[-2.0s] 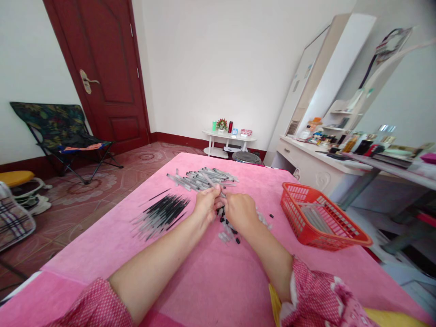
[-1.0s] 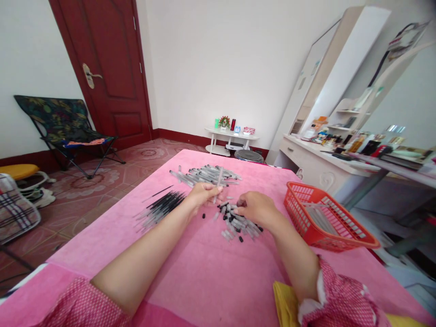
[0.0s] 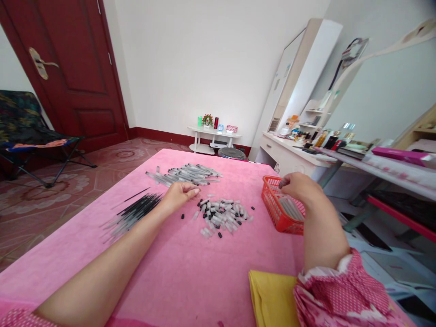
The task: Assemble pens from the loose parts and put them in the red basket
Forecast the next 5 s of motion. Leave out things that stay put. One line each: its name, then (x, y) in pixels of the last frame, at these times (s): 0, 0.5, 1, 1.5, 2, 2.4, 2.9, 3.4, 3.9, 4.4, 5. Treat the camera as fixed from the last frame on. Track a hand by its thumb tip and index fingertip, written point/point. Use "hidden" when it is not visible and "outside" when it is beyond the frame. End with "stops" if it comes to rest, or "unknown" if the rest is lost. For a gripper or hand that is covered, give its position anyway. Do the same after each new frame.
red plastic basket: (285, 207) (285, 207) (279, 191) stops
translucent grey pen: hidden hidden hidden hidden hidden (206, 186) (208, 196) (231, 173) (230, 171) (228, 173) (229, 175)
left hand: (201, 191)/(201, 191) (201, 192)/(200, 194) (202, 194)/(201, 198) (182, 191)/(189, 183) (189, 183)/(192, 185) (205, 175)/(204, 176) (205, 179)/(208, 177) (217, 191)/(216, 191) (208, 181)/(208, 196) stops
right hand: (285, 189)/(282, 186) (275, 195)/(273, 192) (269, 184)/(269, 183) (231, 190)/(227, 188) (224, 194)/(220, 194) (217, 184)/(214, 184) (205, 194)/(204, 202) (227, 172)/(225, 173) (219, 175)/(219, 173) stops

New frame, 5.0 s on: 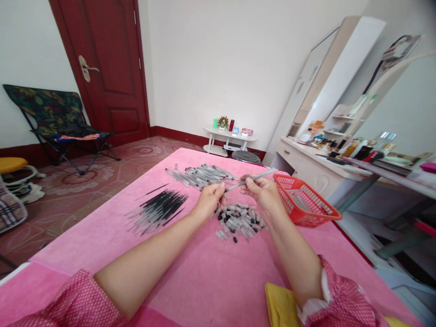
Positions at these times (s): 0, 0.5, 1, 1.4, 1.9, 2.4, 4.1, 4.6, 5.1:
red plastic basket: (305, 202) (305, 202) (305, 202) (305, 202) (305, 202) (305, 202) (296, 200) (298, 200) (300, 200)
translucent grey pen: (251, 179) (251, 179) (266, 178) (271, 176) (244, 185) (241, 200) hidden hidden hidden
black ink refill: hidden hidden (236, 190) (217, 190) hidden hidden hidden hidden hidden
left hand: (227, 183)/(226, 197) (224, 182)/(223, 200) (228, 204)/(228, 200) (217, 193)/(215, 201) (197, 186)/(196, 184) (237, 174)/(240, 174) (229, 197)/(229, 200) stops
right hand: (245, 178)/(243, 178) (248, 178)/(246, 177) (255, 176)/(255, 177) (261, 174)/(260, 175) (242, 182)/(237, 186) (240, 187)/(232, 195) (295, 187)/(297, 188) (300, 189)/(299, 188) unknown

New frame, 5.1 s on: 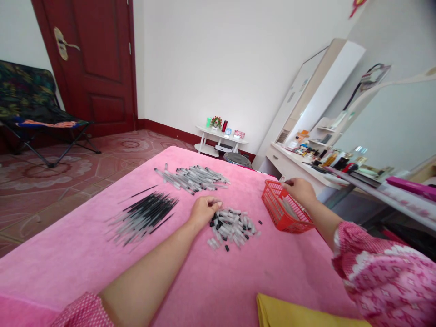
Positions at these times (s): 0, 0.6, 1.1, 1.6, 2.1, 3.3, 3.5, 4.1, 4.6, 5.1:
translucent grey pen: hidden hidden (231, 194) (230, 197) (239, 174) (237, 175) (243, 176) (242, 176) (239, 178) (243, 177)
left hand: (221, 203)/(221, 205) (218, 200)/(220, 202) (215, 195)/(218, 186) (220, 198)/(222, 197) (220, 188)/(222, 191) (212, 176)/(216, 190) (222, 181)/(218, 190) (221, 178)/(220, 187) (217, 179)/(214, 195) (213, 179)/(211, 194)

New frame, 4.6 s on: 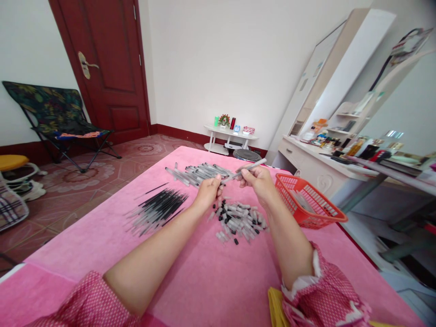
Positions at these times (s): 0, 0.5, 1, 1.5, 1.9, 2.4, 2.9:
translucent grey pen: (245, 171) (249, 170) (252, 176) (259, 173) (252, 173) (243, 172) (229, 186)
black ink refill: hidden hidden (230, 191) (224, 189) (171, 191) hidden hidden
left hand: (222, 173)/(221, 189) (219, 173)/(218, 189) (229, 184)/(231, 200) (224, 196)/(220, 207) (171, 196)/(166, 203) (235, 174)/(237, 170) (232, 173)/(233, 183)
right hand: (240, 169)/(239, 172) (247, 167)/(245, 170) (248, 172)/(247, 177) (257, 168)/(256, 172) (249, 168)/(248, 175) (240, 167)/(236, 170) (240, 168)/(234, 176)

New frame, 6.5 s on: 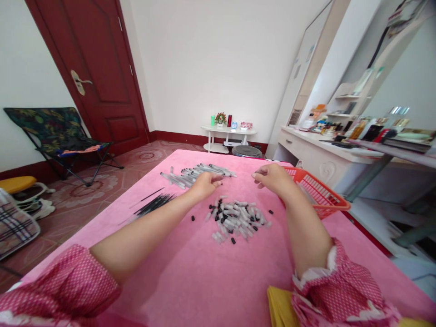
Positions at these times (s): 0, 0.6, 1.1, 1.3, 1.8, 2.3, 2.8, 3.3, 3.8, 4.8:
translucent grey pen: hidden hidden (218, 176) (224, 180) (225, 189) (221, 182) (235, 182) (246, 172) (241, 170) (238, 172)
left hand: (222, 185)/(225, 180) (210, 187)/(214, 185) (218, 181)/(221, 181) (222, 170)/(219, 169) (217, 173)/(222, 170) (220, 171)/(220, 173) (218, 178)/(219, 179) (238, 193)/(235, 189) (226, 182)/(227, 185) (222, 177)/(223, 187)

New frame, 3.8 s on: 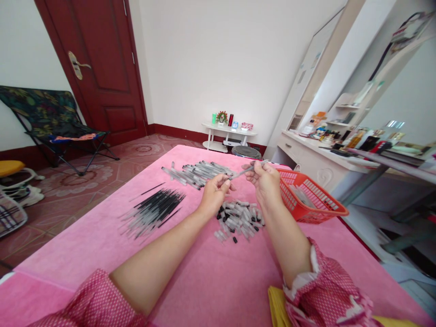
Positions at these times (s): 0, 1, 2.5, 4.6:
translucent grey pen: (248, 170) (245, 172) (243, 173) (298, 159)
black ink refill: hidden hidden (231, 178) (181, 214)
left hand: (232, 181)/(233, 185) (229, 176)/(229, 186) (229, 176)/(228, 189) (240, 192)/(241, 189)
right hand: (255, 159)/(253, 163) (253, 161)/(252, 164) (253, 164)/(252, 165) (292, 156)/(290, 157)

